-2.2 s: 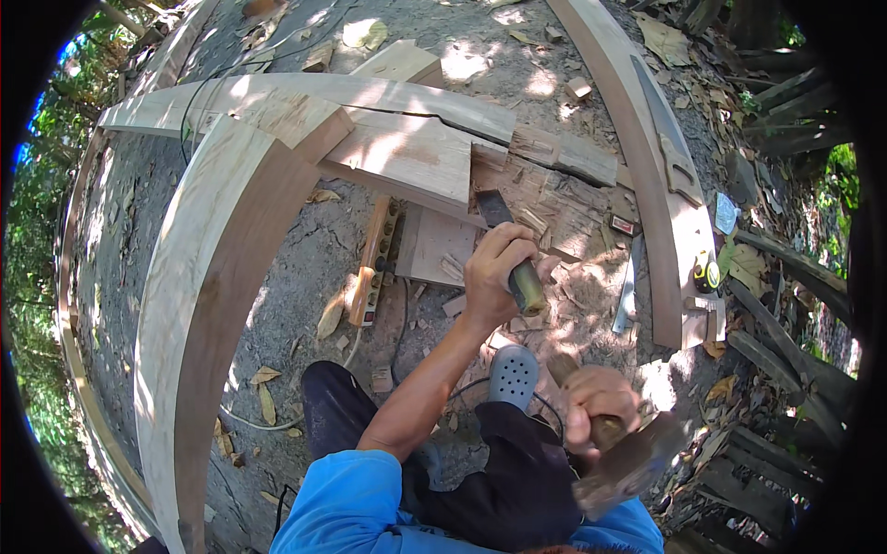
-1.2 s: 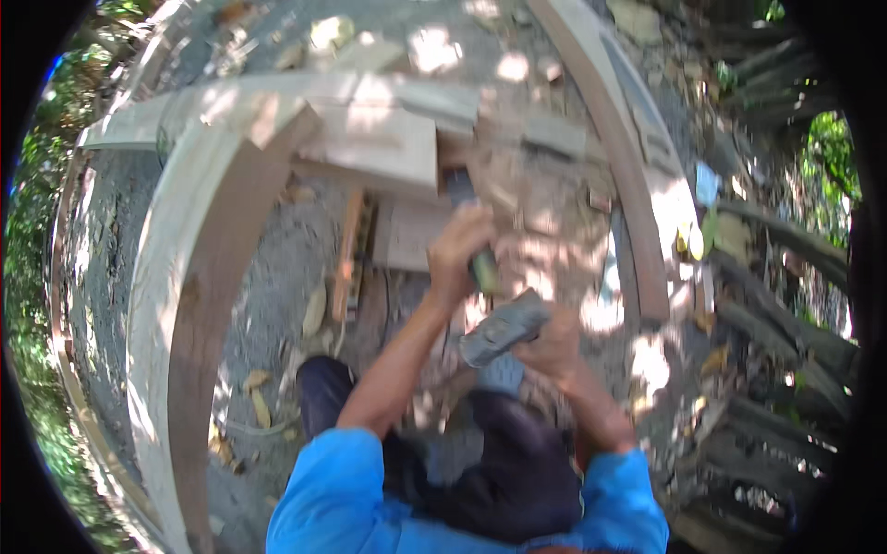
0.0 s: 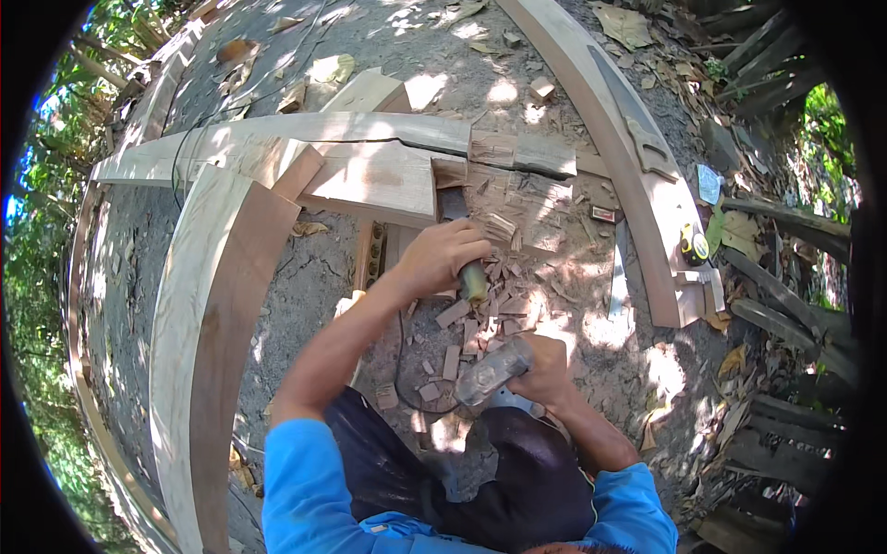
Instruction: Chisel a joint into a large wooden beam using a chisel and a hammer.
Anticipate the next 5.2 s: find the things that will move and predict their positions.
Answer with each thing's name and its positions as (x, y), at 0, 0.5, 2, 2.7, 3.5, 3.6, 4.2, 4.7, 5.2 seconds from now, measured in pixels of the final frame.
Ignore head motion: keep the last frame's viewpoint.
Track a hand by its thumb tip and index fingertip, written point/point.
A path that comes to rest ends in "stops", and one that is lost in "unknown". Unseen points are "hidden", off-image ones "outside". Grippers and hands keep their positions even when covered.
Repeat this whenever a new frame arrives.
wide chisel with green handle: (463, 249) (466, 263) (457, 268) (456, 258) (478, 281) (474, 275) (467, 258) (471, 256) (472, 332)
steel hammer with wooden handle: (502, 371) (530, 365) (497, 340) (533, 426) (522, 376) (529, 371) (515, 401) (507, 340) (569, 326)
left hand: (478, 265)/(481, 251) (491, 287)/(486, 278) (480, 297)/(475, 289) (475, 281)/(472, 272) (483, 311)/(493, 301) (486, 309)/(491, 298) (484, 284)/(484, 271) (483, 287)/(483, 273) (473, 358)/(486, 354)
right hand: (502, 364)/(501, 347) (505, 376)/(511, 359) (503, 353)/(510, 348) (503, 387)/(518, 388) (502, 378)/(503, 368) (502, 376)/(506, 369) (497, 390)/(507, 380) (499, 344)/(504, 334) (560, 345)/(570, 345)

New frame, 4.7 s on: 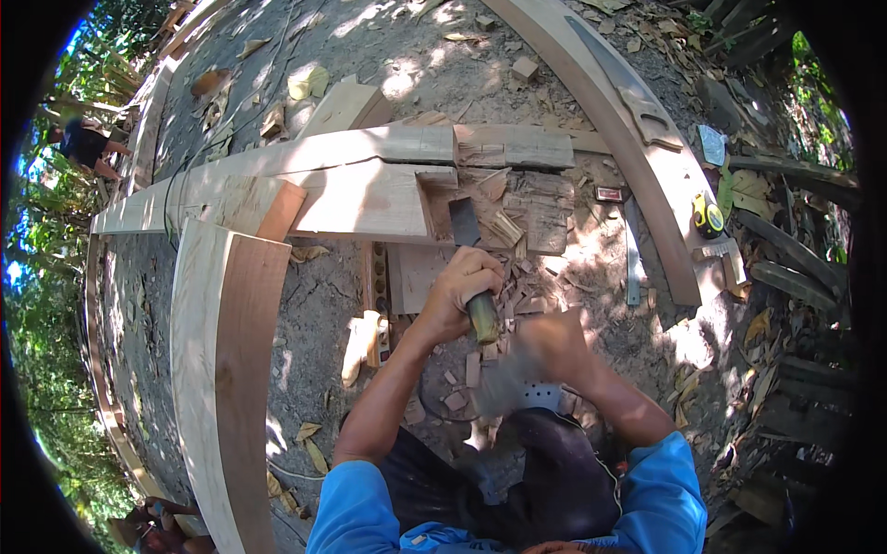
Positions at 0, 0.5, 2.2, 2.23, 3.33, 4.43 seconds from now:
wide chisel with green handle: (474, 270) (487, 346) (472, 417) (473, 416) (493, 425) (503, 378)
steel hammer with wooden handle: (517, 374) (587, 327) (576, 334) stops
left hand: (491, 301)/(490, 288) (491, 371)/(504, 367) (472, 436)/(487, 422) (472, 435)/(487, 422) (512, 436)/(513, 421) (515, 385)/(511, 354)
right hand: (515, 359)/(519, 350) (580, 341)/(591, 339) (442, 293)/(452, 258) (439, 304)/(447, 270) (568, 352)/(584, 345) (569, 351)/(586, 342)

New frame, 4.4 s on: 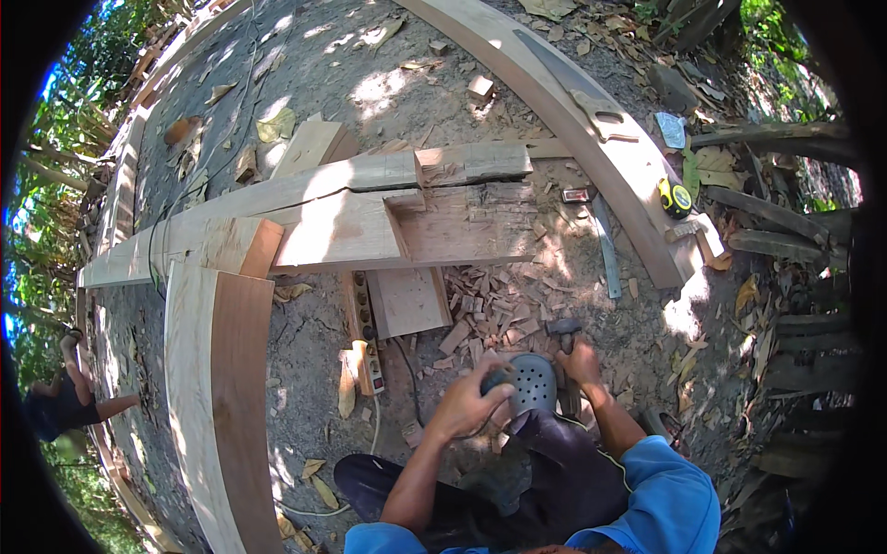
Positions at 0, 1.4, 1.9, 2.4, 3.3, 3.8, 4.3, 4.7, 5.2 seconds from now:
wide chisel with green handle: (495, 386) (319, 130) (273, 100) (362, 95) (424, 139) (441, 142) (468, 143) (471, 148) (477, 143)
steel hammer with wooden handle: (565, 337) (602, 337) hidden hidden hidden hidden hidden hidden hidden
left hand: (508, 391)/(500, 362) (266, 122)/(305, 118) (190, 124)/(265, 105) (307, 98)/(351, 88) (449, 126)/(439, 120) (468, 118)/(454, 130) (502, 130)/(485, 137) (503, 132)/(486, 138) (516, 131)/(497, 137)
right hand: (560, 353)/(575, 342) (600, 350)/(613, 350) (599, 348)/(603, 354) (600, 349)/(610, 350) (596, 344)/(607, 349) (596, 343)/(606, 346) (594, 347)/(603, 349) (593, 348)/(601, 349) (600, 348)/(604, 346)

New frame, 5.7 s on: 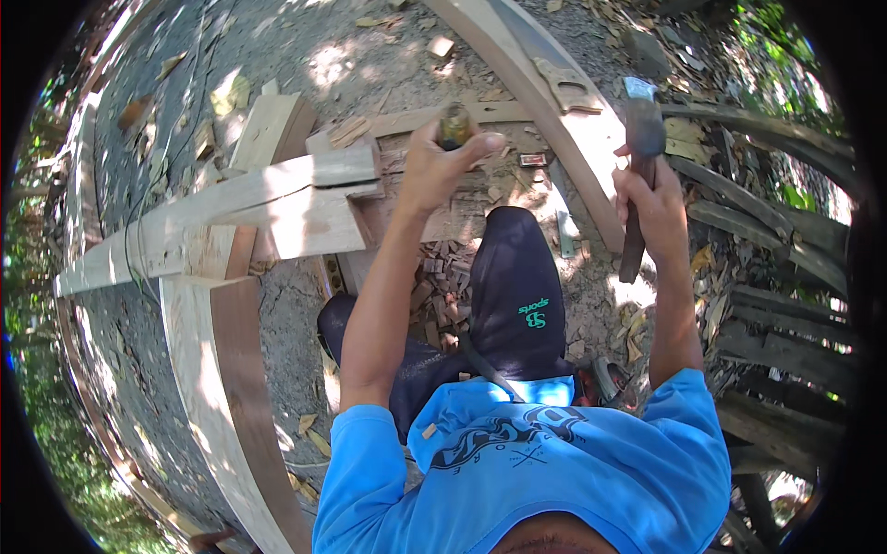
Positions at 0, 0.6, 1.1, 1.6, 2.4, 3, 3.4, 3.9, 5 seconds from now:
wide chisel with green handle: (455, 136) (459, 143) (450, 147) (452, 140) (392, 213) (389, 144) (428, 131) (428, 134) (353, 217)
steel hammer with wooden handle: (642, 159) (746, 141) (482, 99) (482, 82) (553, 194) (556, 232) (556, 228) (727, 95) (545, 169)
left hand: (497, 137)/(475, 139) (506, 152)/(478, 154) (495, 113)/(480, 117) (496, 112)/(474, 124) (423, 201)/(408, 203) (412, 108)/(394, 106) (462, 94)/(446, 100) (460, 99)/(442, 101) (344, 208)/(342, 209)
right hand: (619, 169)/(616, 159) (758, 75)/(720, 37) (499, 125)/(518, 108) (499, 113)/(509, 98) (535, 216)/(550, 206) (534, 249)/(547, 246) (535, 246)/(547, 241) (691, 39)/(681, 24) (532, 197)/(540, 184)

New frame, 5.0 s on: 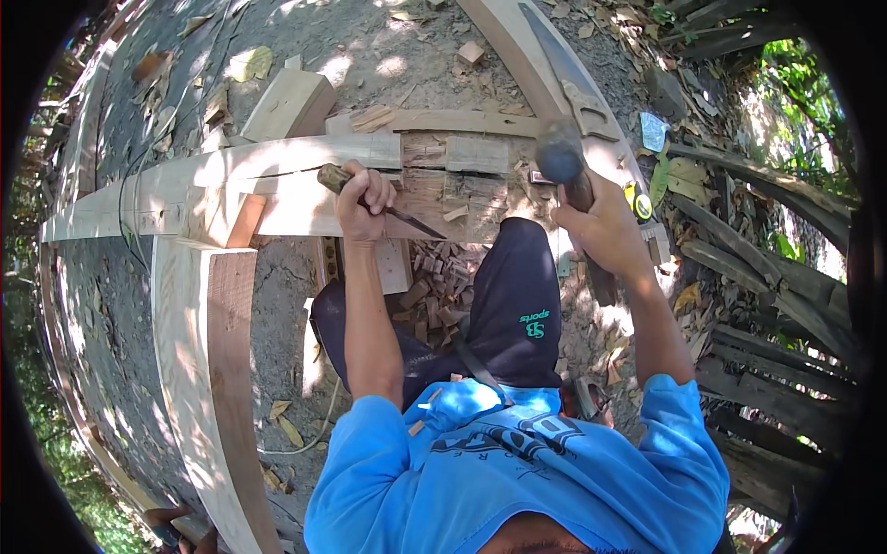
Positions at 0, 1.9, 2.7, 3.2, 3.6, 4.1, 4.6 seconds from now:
wide chisel with green handle: (378, 202) (475, 132) (456, 156) (365, 293) (362, 346) (341, 342) (414, 158)
steel hammer with wooden handle: (574, 187) hidden (485, 107) (536, 298) (520, 280) (518, 276) (523, 266)
left hand: (372, 192)/(367, 193) (514, 115)/(493, 120) (495, 163)/(478, 164) (400, 284)/(387, 286) (380, 348)/(360, 344) (364, 322)/(353, 335) (452, 140)/(431, 150)

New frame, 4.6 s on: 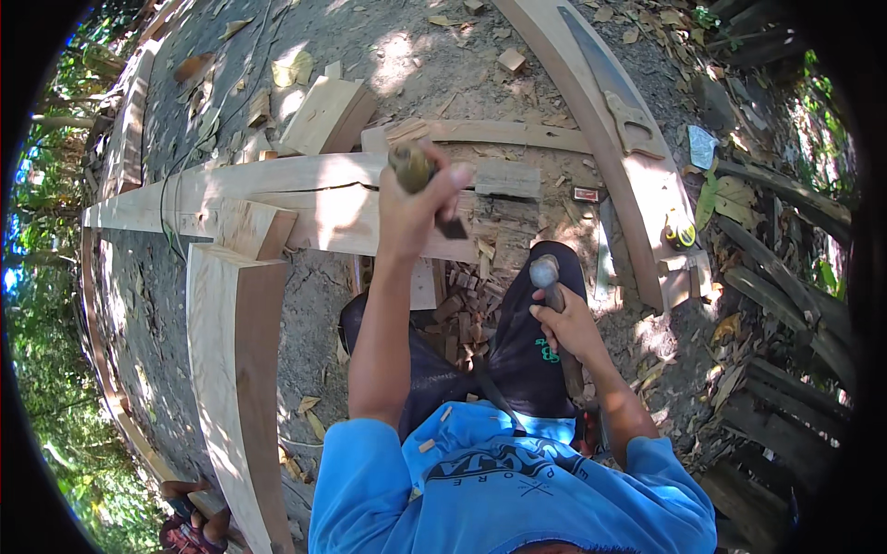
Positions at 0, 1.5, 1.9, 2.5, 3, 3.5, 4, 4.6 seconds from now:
wide chisel with green handle: (428, 190) (474, 165) (481, 167) (484, 173) (471, 194) (384, 210) (470, 194) (505, 179)
steel hammer with wooden handle: (552, 294) (779, 156) (767, 136) (744, 105) (594, 245) (597, 283) (609, 295) (761, 249)
left hand: (467, 172)/(447, 180) (516, 145)/(499, 143) (525, 151)/(505, 152) (521, 171)/(502, 171) (514, 190)/(494, 196) (400, 200)/(398, 183) (512, 186)/(493, 190) (558, 177)/(528, 177)
right hand: (534, 310)/(538, 300) (748, 151)/(737, 120) unknown

